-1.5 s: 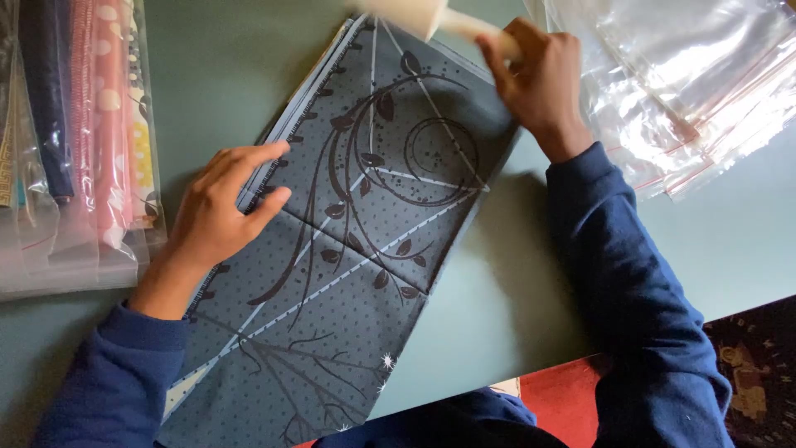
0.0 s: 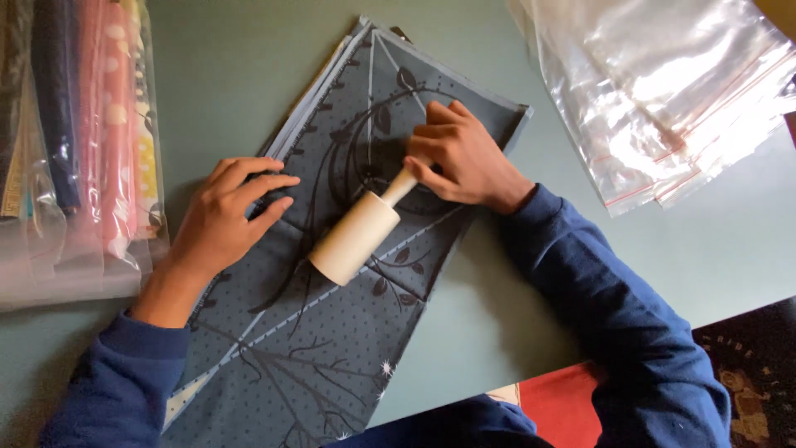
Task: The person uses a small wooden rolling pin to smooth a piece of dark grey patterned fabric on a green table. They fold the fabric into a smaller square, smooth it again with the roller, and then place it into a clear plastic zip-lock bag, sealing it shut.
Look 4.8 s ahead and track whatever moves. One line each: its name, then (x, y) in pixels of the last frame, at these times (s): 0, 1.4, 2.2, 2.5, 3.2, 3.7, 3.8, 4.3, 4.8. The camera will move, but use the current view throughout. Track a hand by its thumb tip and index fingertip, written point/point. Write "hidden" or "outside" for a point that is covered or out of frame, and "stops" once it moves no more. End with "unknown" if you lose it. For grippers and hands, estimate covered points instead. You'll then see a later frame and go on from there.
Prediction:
dark grey patterned fabric: (348, 255) (351, 255) (351, 254) (348, 252) (342, 247) (348, 251) (349, 255) (341, 251) (377, 198)
cream roller with handle: (376, 214) (587, 92) (443, 209) (475, 84) (495, 46) (522, 83) stops
left hand: (286, 195)/(289, 184) (290, 195)/(298, 176) (289, 199)/(295, 178) (291, 199)/(295, 182) (288, 199)/(292, 181) (304, 194)/(301, 182) (366, 182)/(361, 149) (470, 143)/(445, 70) (457, 57)/outside
right hand: (404, 163)/(430, 169) (629, 108)/(647, 164) (495, 218)/(504, 199) (512, 126)/(537, 123) (524, 83)/(558, 90) (562, 114)/(574, 127) (562, 109)/(576, 125) (564, 107)/(576, 134) (562, 110)/(574, 137)

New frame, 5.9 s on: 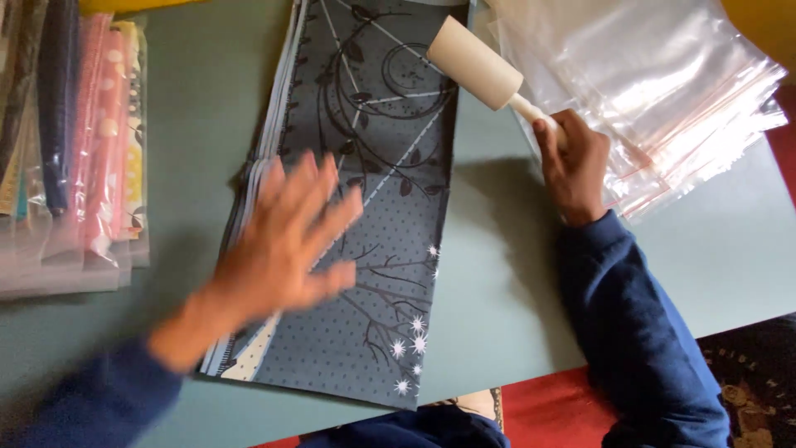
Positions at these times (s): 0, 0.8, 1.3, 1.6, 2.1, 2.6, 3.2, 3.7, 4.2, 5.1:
cream roller with handle: (502, 88) (336, 158) (307, 219) (292, 378) (343, 212) (401, 187) (394, 290) (479, 185) (484, 252) (457, 336)
left hand: (360, 266)/(356, 193) (245, 201)/(228, 150) (216, 185)/(238, 163) (248, 208)/(247, 170) (255, 217)/(249, 163) (257, 217)/(263, 182) (286, 227)/(293, 191) (281, 225)/(284, 188) (281, 220)/(285, 188) (277, 212)/(280, 188)
right hand: (538, 119)/(546, 139) (384, 181)/(395, 175) (356, 240)/(364, 226) (330, 353)/(344, 338) (404, 235)/(398, 222) (444, 206)/(434, 188) (447, 281)/(425, 265) (524, 173)/(528, 191) (530, 235)/(563, 267) (516, 342)/(509, 346)

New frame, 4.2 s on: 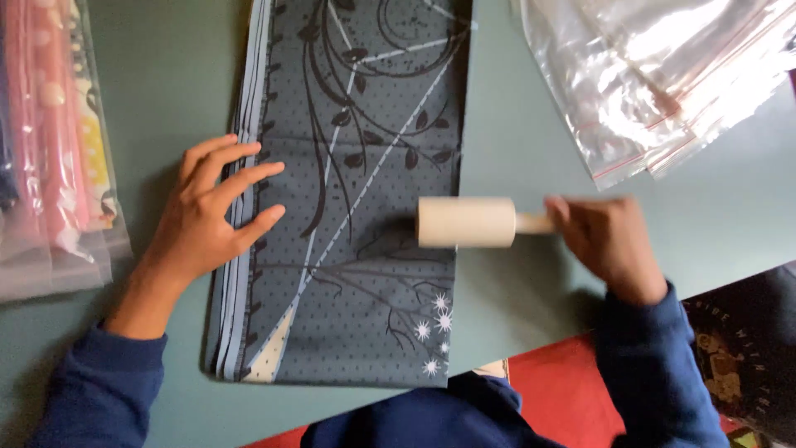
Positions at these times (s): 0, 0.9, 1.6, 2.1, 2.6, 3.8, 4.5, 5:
cream roller with handle: (502, 223) (484, 314) (504, 238) (474, 375) (454, 261) (368, 362) (338, 230) (356, 212)
left hand: (279, 207)/(279, 169) (274, 198)/(273, 170) (273, 198)/(274, 167) (273, 197)/(273, 169) (270, 192)/(270, 171) (243, 197)/(254, 158) (223, 180)/(238, 150) (222, 173)/(236, 149)
right hand: (553, 201)/(590, 233) (548, 317)/(541, 322) (539, 244)/(557, 262) (510, 362)/(514, 354) (543, 245)/(514, 262) (409, 347)/(419, 333) (387, 256)/(405, 247) (401, 250)/(417, 243)

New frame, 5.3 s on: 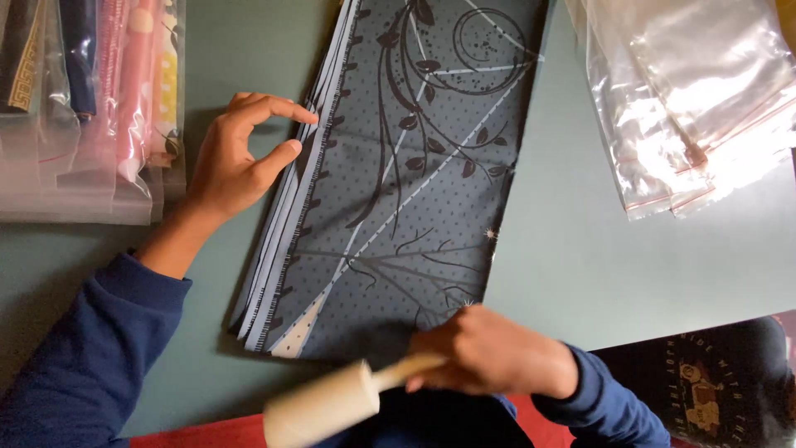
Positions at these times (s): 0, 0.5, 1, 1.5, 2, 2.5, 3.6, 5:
cream roller with handle: (363, 388) (625, 133) (615, 147) (486, 190) (461, 197) (451, 244) (456, 287) (622, 157)
left hand: (290, 145)/(310, 126) (329, 165)/(332, 142) (332, 162)/(329, 125) (332, 167)/(331, 143) (333, 173)/(350, 156) (350, 198)/(351, 195) (358, 202)/(372, 205) (358, 199)/(371, 199)
right hand: (408, 390)/(413, 368) (643, 186)/(641, 191) (627, 197)/(633, 194) (521, 224)/(523, 205) (503, 232)/(496, 215) (498, 274)/(498, 266) (494, 297)/(480, 288) (614, 212)/(641, 190)

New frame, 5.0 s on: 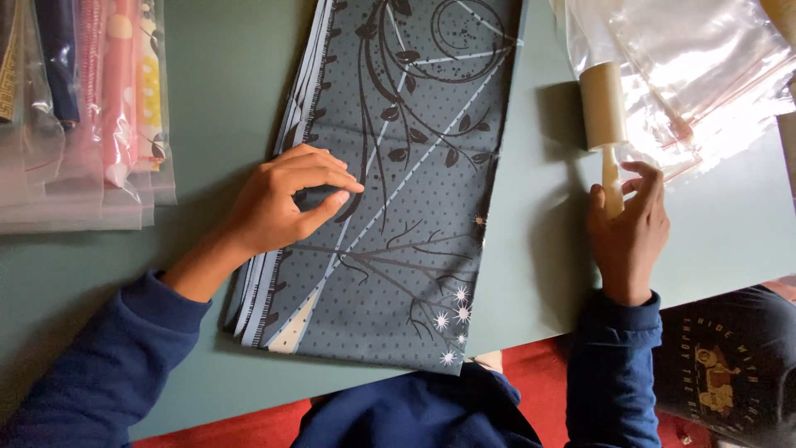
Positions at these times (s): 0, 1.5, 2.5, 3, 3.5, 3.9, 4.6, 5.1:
dark grey patterned fabric: (394, 147) (394, 147) (392, 148) (398, 148) (406, 239) (413, 223) (388, 162) (390, 157)
left hand: (344, 193)/(357, 193) (303, 217)/(266, 176) (213, 355)/(268, 323) (196, 328)/(252, 311) (260, 447)/outside (239, 216)/(235, 210) (298, 56)/(272, 77) (304, 33)/(280, 62)
right hand: (601, 192)/(627, 168) (454, 306)/(457, 273) (475, 373)/(446, 357) (498, 355)/(467, 343) (577, 446)/(556, 444) (576, 209)/(576, 228) (494, 74)/(496, 69) (510, 63)/(509, 64)

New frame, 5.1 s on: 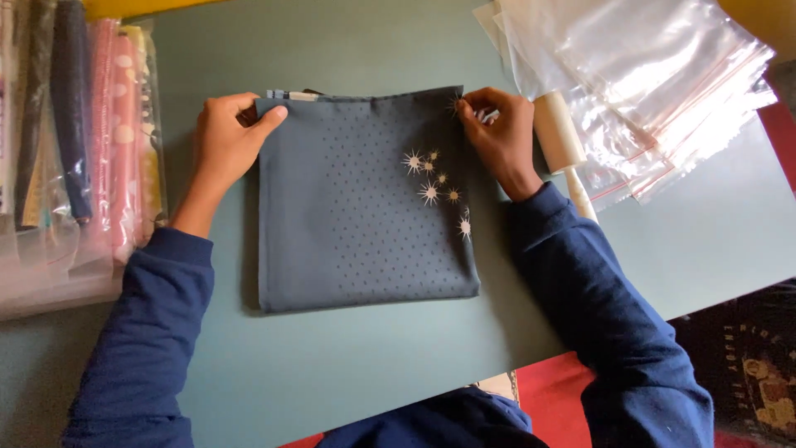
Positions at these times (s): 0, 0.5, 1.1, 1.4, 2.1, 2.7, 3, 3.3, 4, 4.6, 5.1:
left hand: (276, 109)/(257, 136) (275, 100)/(249, 130) (335, 138)/(321, 82) (332, 146)/(312, 87) (328, 147)/(303, 84) (328, 147)/(303, 85) (328, 147)/(303, 85) (328, 147)/(303, 85) (371, 184)/(374, 123) (369, 189)/(368, 128) (368, 191)/(377, 131)
right hand: (462, 104)/(461, 104) (456, 99)/(458, 103) (398, 163)/(412, 85) (398, 168)/(414, 92) (401, 162)/(417, 89) (405, 154)/(421, 88) (405, 154)/(421, 89) (406, 154)/(422, 88) (353, 257)/(370, 185) (358, 263)/(369, 191) (350, 275)/(369, 202)

